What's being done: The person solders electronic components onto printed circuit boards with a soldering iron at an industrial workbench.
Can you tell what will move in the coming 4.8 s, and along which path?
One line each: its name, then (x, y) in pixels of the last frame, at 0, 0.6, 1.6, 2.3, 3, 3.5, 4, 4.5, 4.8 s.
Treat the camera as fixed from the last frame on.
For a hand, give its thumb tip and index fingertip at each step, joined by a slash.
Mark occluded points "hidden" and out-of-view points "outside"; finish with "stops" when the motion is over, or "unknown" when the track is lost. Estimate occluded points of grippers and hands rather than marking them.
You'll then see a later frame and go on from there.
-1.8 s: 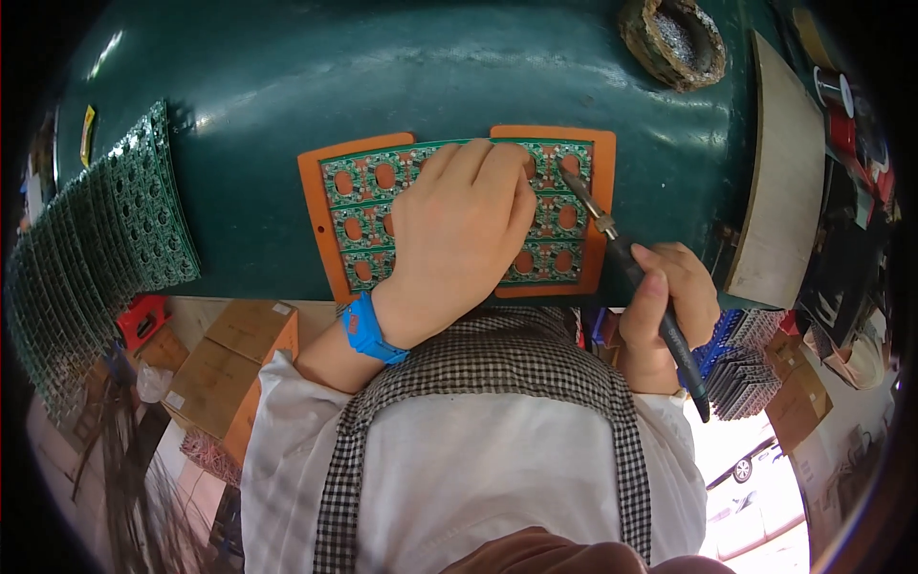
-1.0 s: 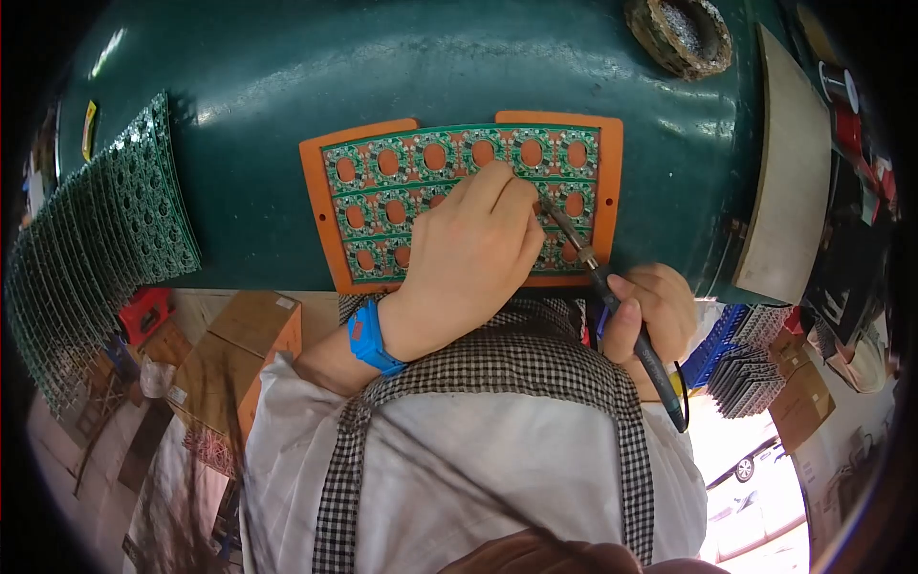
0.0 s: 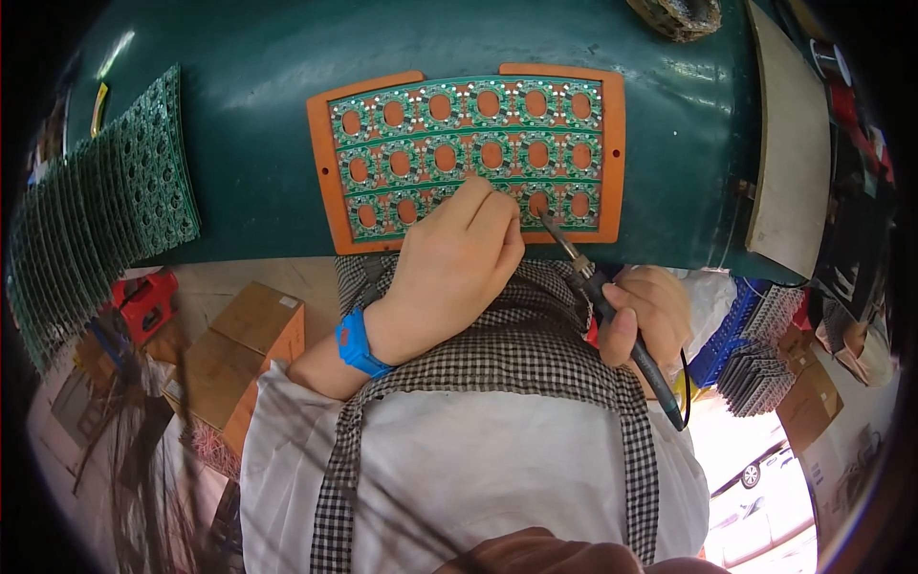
soldering iron with dark handle: (611, 313) (605, 312) (622, 261) (612, 245) (602, 227) (588, 270) (580, 308) (564, 313) (563, 314)
left hand: (507, 226)/(511, 215) (510, 228)/(514, 218) (498, 178)/(501, 159) (505, 140)/(503, 127) (492, 141)/(486, 128) (492, 181)/(491, 167) (495, 220)/(489, 210) (470, 228)/(474, 220) (471, 229)/(473, 220)
right hand: (616, 303)/(615, 291) (608, 305)/(608, 294) (624, 247)/(620, 236) unknown

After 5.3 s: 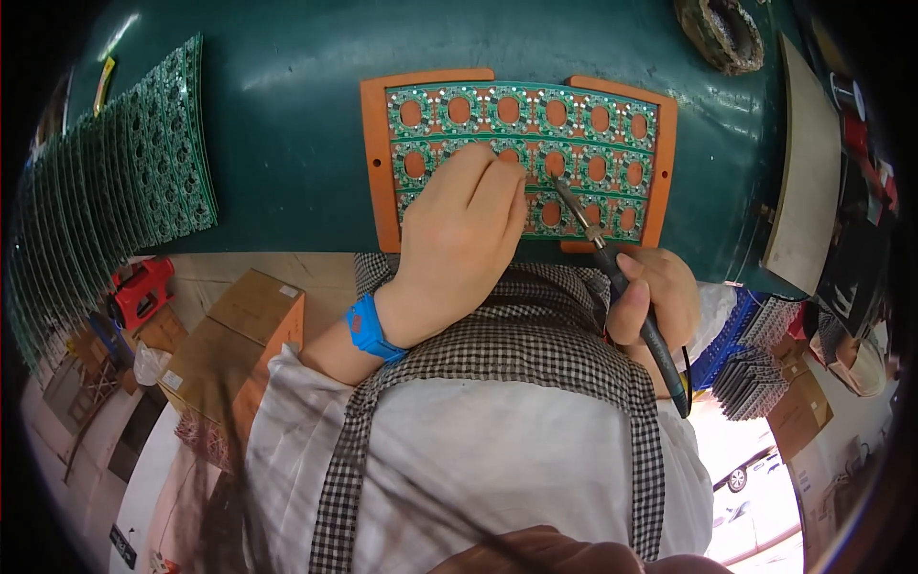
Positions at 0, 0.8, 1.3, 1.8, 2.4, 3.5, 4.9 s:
soldering iron with dark handle: (624, 288) (632, 239) (629, 221) (619, 243) (603, 307) (594, 293) (591, 229)
left hand: (512, 190)/(514, 180) (516, 140)/(519, 123) (501, 126)/(508, 112) (504, 154)/(499, 143) (501, 213)/(498, 201) (473, 194)/(471, 185) (478, 141)/(482, 124)
right hand: (628, 274)/(628, 260) (633, 220)/(633, 207) (631, 207)/(629, 189) (616, 232)/(615, 215) (606, 298)/(605, 285) (594, 280)/(594, 262) (587, 205)/(586, 190)

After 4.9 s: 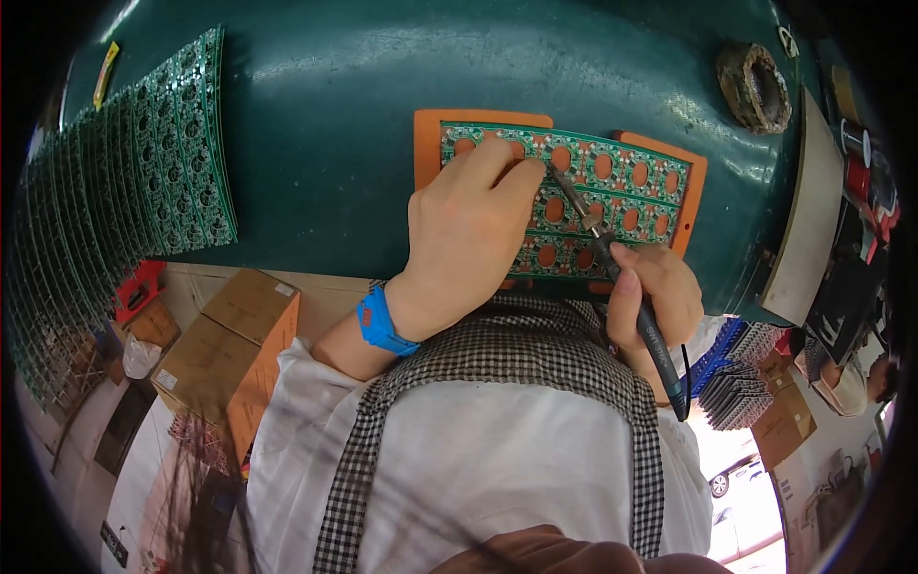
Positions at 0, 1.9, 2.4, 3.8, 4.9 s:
soldering iron with dark handle: (622, 280) (616, 271) (645, 290) (595, 363) (585, 354)
left hand: (523, 182)/(530, 168) (508, 165)/(513, 155) (550, 176)/(552, 163) (495, 274)/(500, 266) (487, 259)/(492, 251)
right hand: (621, 258)/(622, 244) (613, 252)/(614, 240) (643, 267)/(644, 259) (602, 358)/(601, 343) (590, 355)/(594, 335)

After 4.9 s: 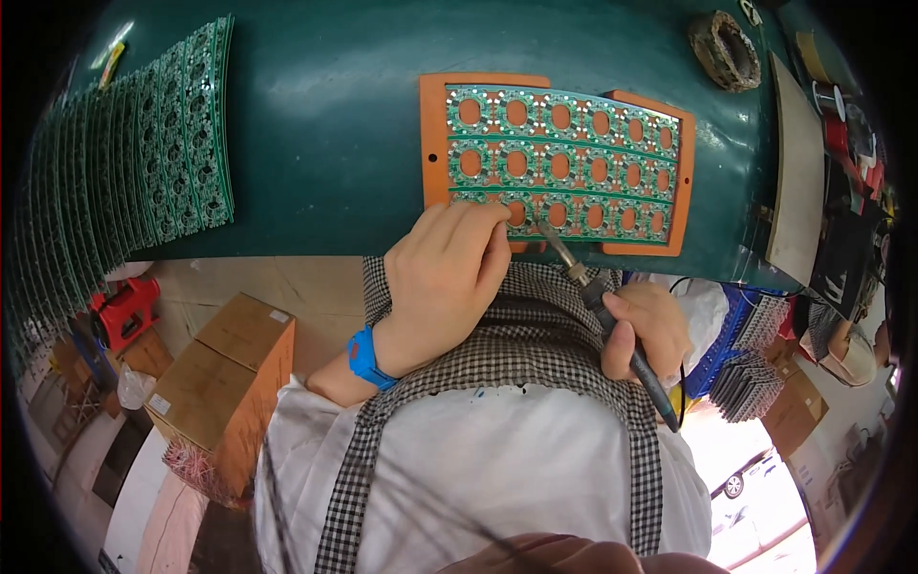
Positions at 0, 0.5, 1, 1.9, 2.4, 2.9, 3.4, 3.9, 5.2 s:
soldering iron with dark handle: (608, 317) (603, 312) (624, 280) (606, 306) (599, 314) (590, 319) (586, 317) (596, 280) (586, 211)
left hand: (495, 229)/(501, 217) (500, 226)/(508, 213) (505, 189)/(506, 174) (499, 222)/(505, 212) (511, 228)/(512, 221) (483, 229)/(485, 220) (481, 228)/(485, 221) (480, 188)/(485, 176) (468, 138)/(469, 126)
right hand: (614, 317)/(614, 297) (611, 303)/(610, 285) (624, 270)/(627, 251) (617, 308)/(614, 290) (604, 304)/(602, 285) (595, 307)/(593, 291) (589, 307)/(588, 288) (594, 263)/(594, 246) (577, 202)/(576, 181)

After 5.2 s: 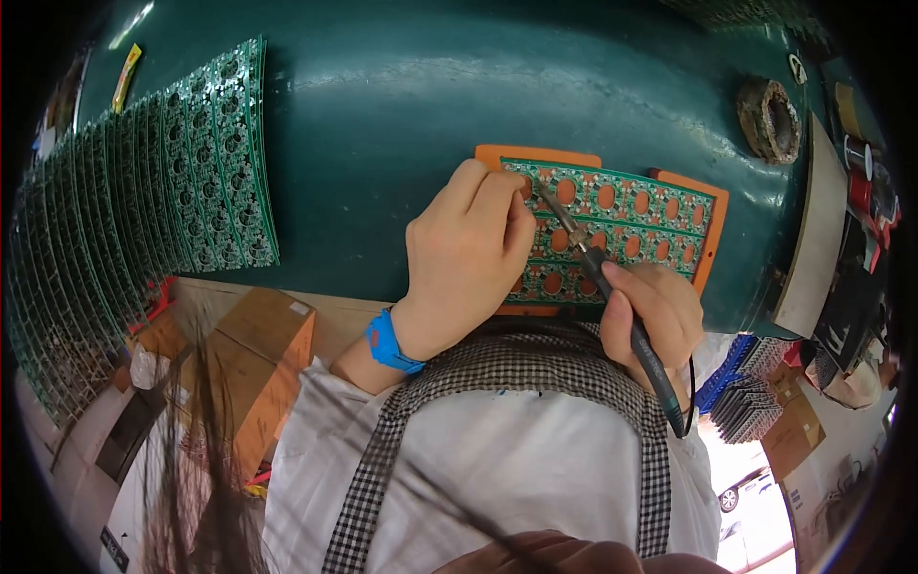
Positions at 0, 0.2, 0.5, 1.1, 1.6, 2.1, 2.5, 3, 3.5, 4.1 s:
soldering iron with dark handle: (615, 294) (604, 292) (636, 306) (610, 340) (599, 356) (580, 368) (567, 371) (565, 372) (580, 345) (597, 314)
left hand: (515, 202)/(517, 193) (518, 201)/(518, 192) (527, 220)/(525, 209) (507, 240)/(509, 232) (504, 263)/(503, 251) (506, 281)/(505, 275) (486, 286)/(482, 284) (484, 283)/(485, 278) (484, 247)/(485, 241) (488, 213)/(483, 205)
right hand: (608, 283)/(611, 266) (597, 288)/(596, 271) (642, 302)/(640, 283) (613, 333)/(613, 317) (600, 353)/(602, 336) (583, 370)/(582, 356) (567, 365)/(565, 352) (565, 364)/(565, 352) (579, 330)/(580, 316) (596, 296)/(596, 281)

